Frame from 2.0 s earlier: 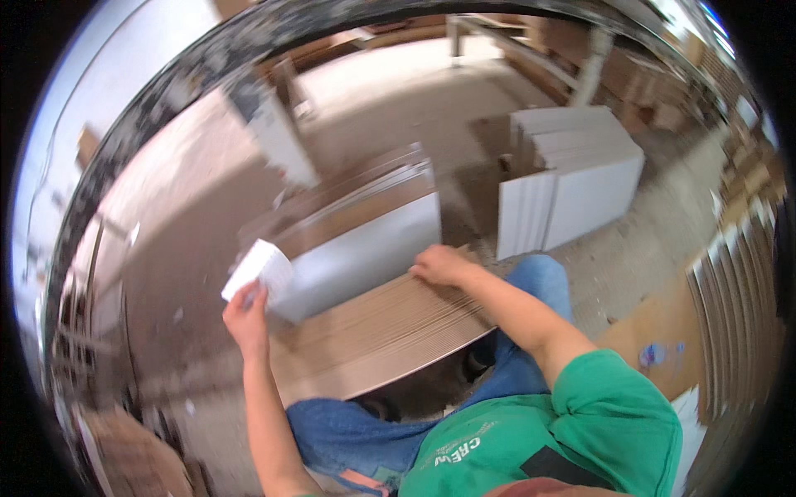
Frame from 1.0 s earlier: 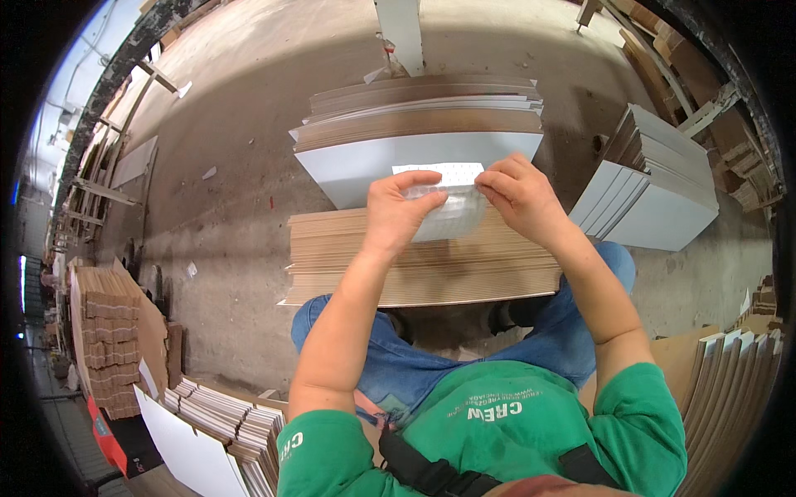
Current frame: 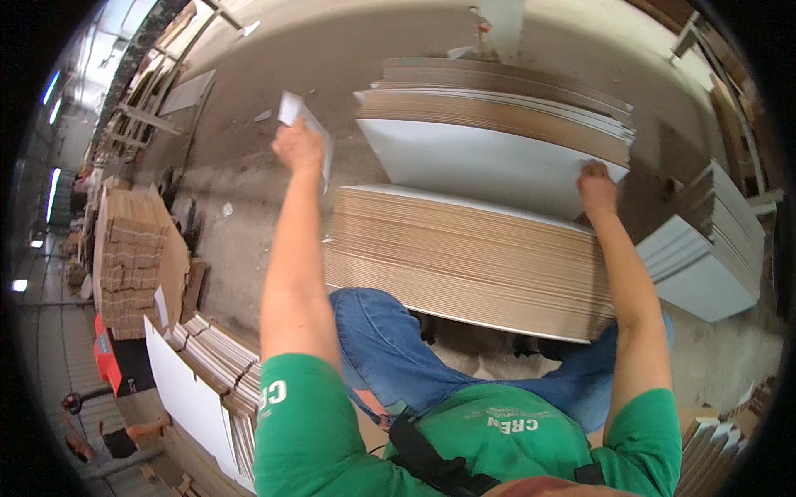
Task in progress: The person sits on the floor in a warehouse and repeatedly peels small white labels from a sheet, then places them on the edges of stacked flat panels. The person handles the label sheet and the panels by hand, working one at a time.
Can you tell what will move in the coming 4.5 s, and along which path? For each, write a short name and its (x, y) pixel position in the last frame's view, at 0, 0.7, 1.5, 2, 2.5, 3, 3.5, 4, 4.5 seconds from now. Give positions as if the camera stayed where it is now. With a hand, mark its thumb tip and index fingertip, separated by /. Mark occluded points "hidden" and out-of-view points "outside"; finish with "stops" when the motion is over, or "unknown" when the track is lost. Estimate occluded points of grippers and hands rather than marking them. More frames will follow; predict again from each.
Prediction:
white label sheet: (308, 132) (345, 143) (346, 137) (318, 124) (525, 239) (518, 236) (520, 223) (515, 229) (520, 233)
white cardboard panel: hidden hidden (481, 167) (466, 194) hidden hidden hidden hidden hidden
left hand: (303, 128)/(303, 121) (350, 132)/(347, 130) (353, 124)/(351, 126) (346, 136)/(335, 125) (522, 216)/(528, 184) (519, 209)/(519, 179) (521, 199)/(519, 176) (522, 208)/(523, 182) (528, 203)/(530, 182)
right hand: (585, 181)/(585, 169) (597, 159)/(602, 151) (611, 169)/(618, 170) (575, 200)/(592, 212) (586, 186)/(575, 165) (567, 192)/(564, 176) (552, 205)/(548, 178) (549, 208)/(549, 187) (556, 202)/(554, 179)

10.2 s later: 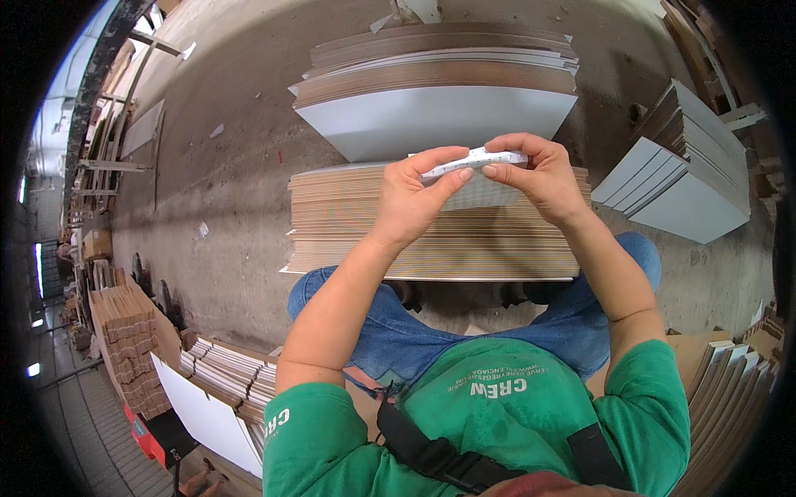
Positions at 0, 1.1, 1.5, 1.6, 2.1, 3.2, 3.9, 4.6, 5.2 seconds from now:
white label sheet: (473, 170) (480, 193) (477, 187) (474, 194) (455, 213) (482, 193) (440, 158) (409, 142) (417, 141)
small round white labels: hidden hidden hidden hidden hidden hidden (531, 149) (544, 174) (544, 176)
left hand: (468, 177)/(465, 154) (443, 179)/(449, 167) (449, 168)/(451, 153) (451, 175)/(453, 155) (449, 183)/(456, 163) (429, 179)/(440, 164) (398, 160)/(386, 126) (380, 156)/(367, 127) (389, 159)/(371, 128)
right hand: (492, 172)/(488, 149) (521, 167)/(515, 164) (519, 155)/(527, 108) (486, 161)/(479, 133) (453, 180)/(443, 173) (437, 193)/(437, 182) (544, 141)/(532, 134) (556, 165)/(549, 166) (556, 167)/(549, 166)

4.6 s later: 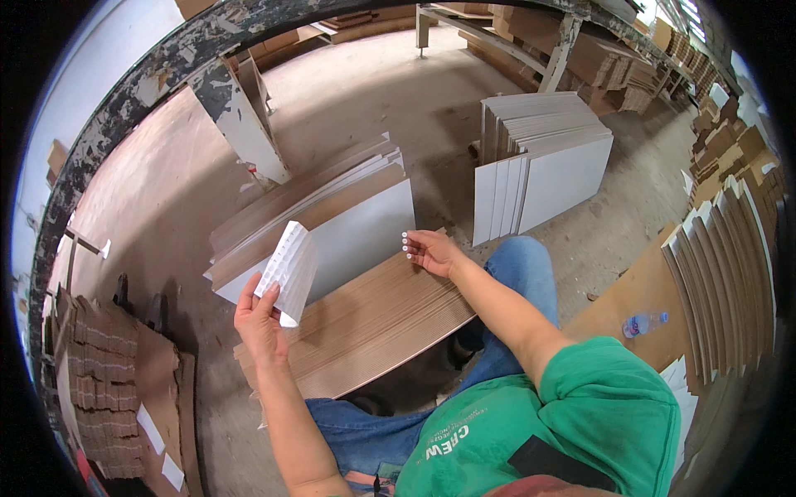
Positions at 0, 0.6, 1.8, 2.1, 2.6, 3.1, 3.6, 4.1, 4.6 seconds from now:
white label sheet: (289, 272) (291, 268) (312, 266) (313, 263) (313, 272) (314, 268) (316, 267) (314, 270) (291, 260)
small round white labels: (407, 245) (408, 246) (430, 237) (430, 235) (431, 241) (432, 240) (431, 241) (431, 243) (399, 210)
left hand: (273, 289)/(260, 273) (278, 287)/(261, 273) (305, 273)/(290, 258) (306, 271)/(290, 258) (307, 279)/(291, 264) (307, 278)/(293, 265) (309, 276)/(294, 262) (306, 278)/(292, 265) (266, 261)/(261, 242)
right hand: (411, 232)/(407, 236) (412, 233)/(408, 237) (432, 223)/(428, 226) (434, 223)/(429, 226) (434, 230)/(430, 231) (435, 229)/(432, 232) (435, 229)/(432, 231) (434, 231)/(430, 233) (399, 200)/(395, 203)

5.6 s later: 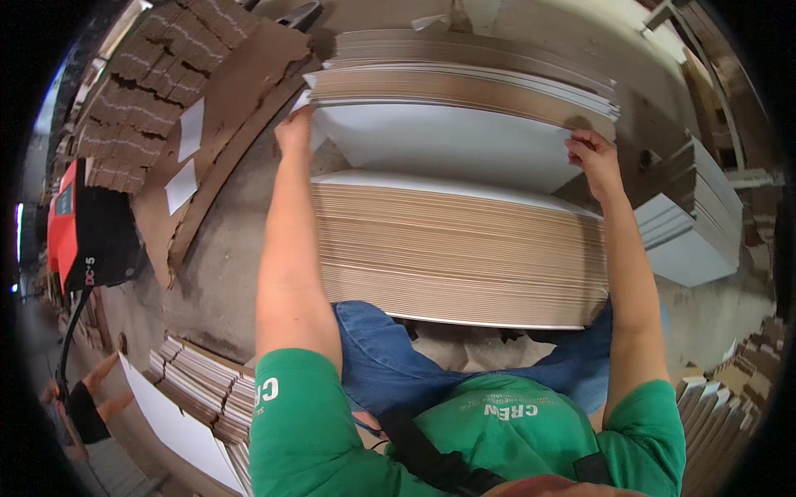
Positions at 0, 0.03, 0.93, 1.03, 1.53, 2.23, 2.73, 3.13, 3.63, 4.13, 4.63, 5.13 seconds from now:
white label sheet: (308, 122) (306, 123) (268, 172) (263, 176) (257, 181) (243, 172) (247, 178) (245, 200) (411, 367) (387, 316) (203, 171) (262, 162)
white cardboard panel: (445, 143) (442, 146) (368, 216) (362, 228) hidden hidden hidden hidden hidden hidden hidden hidden
white cardboard panel: hidden hidden hidden hidden hidden hidden hidden (423, 162) (423, 162) (423, 162) (423, 162) (388, 169)
small round white labels: (570, 147) (568, 146) (527, 200) (520, 208) hidden hidden hidden hidden hidden hidden hidden hidden
left hand: (314, 104)/(312, 107) (310, 107)/(308, 108) (263, 155)/(264, 147) (263, 165)/(264, 148) (251, 160)/(253, 166) (243, 157)/(248, 165) (245, 166)/(243, 162) (237, 208)/(226, 186) (409, 341)/(420, 303) (371, 276)/(382, 249) (216, 145)/(217, 140) (257, 141)/(260, 145)
right hand: (573, 144)/(575, 137) (572, 141)/(574, 134) (529, 188)/(537, 189) (529, 199)/(539, 194) (489, 191)/(497, 190) (488, 194)/(493, 188) (498, 209)/(508, 196) (496, 260)/(509, 260) (436, 348)/(431, 342) (412, 296)/(402, 286) (511, 177)/(516, 171) (518, 173)/(523, 170)

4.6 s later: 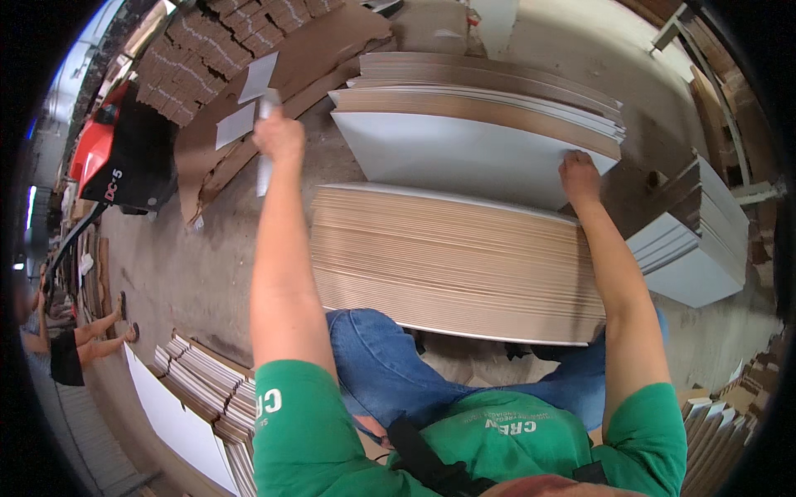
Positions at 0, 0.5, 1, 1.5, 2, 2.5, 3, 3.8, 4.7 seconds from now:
white label sheet: (266, 139) (327, 141) (326, 136) (326, 138) (324, 136) (323, 113) (329, 136) (492, 253) (379, 151)
white cardboard panel: (466, 157) (450, 158) hidden hidden hidden hidden hidden hidden hidden
white cardboard panel: hidden hidden (457, 158) (460, 196) hidden hidden hidden hidden hidden
white cardboard panel: hidden hidden hidden (459, 153) (462, 158) (455, 188) hidden hidden hidden
left hand: (286, 114)/(285, 111) (326, 118)/(326, 124) (333, 119)/(322, 122) (336, 117)/(325, 118) (329, 116)/(324, 119) (335, 108)/(326, 119) (336, 123)/(327, 128) (485, 220)/(487, 186) (326, 120)/(334, 105)
right hand: (564, 165)/(568, 160) (573, 158)/(576, 156) (563, 156)/(570, 151) (579, 159)/(587, 155) (591, 157)/(603, 158) (567, 149)/(566, 140) (596, 162)/(609, 157) (572, 216)/(571, 206) (549, 156)/(542, 157)

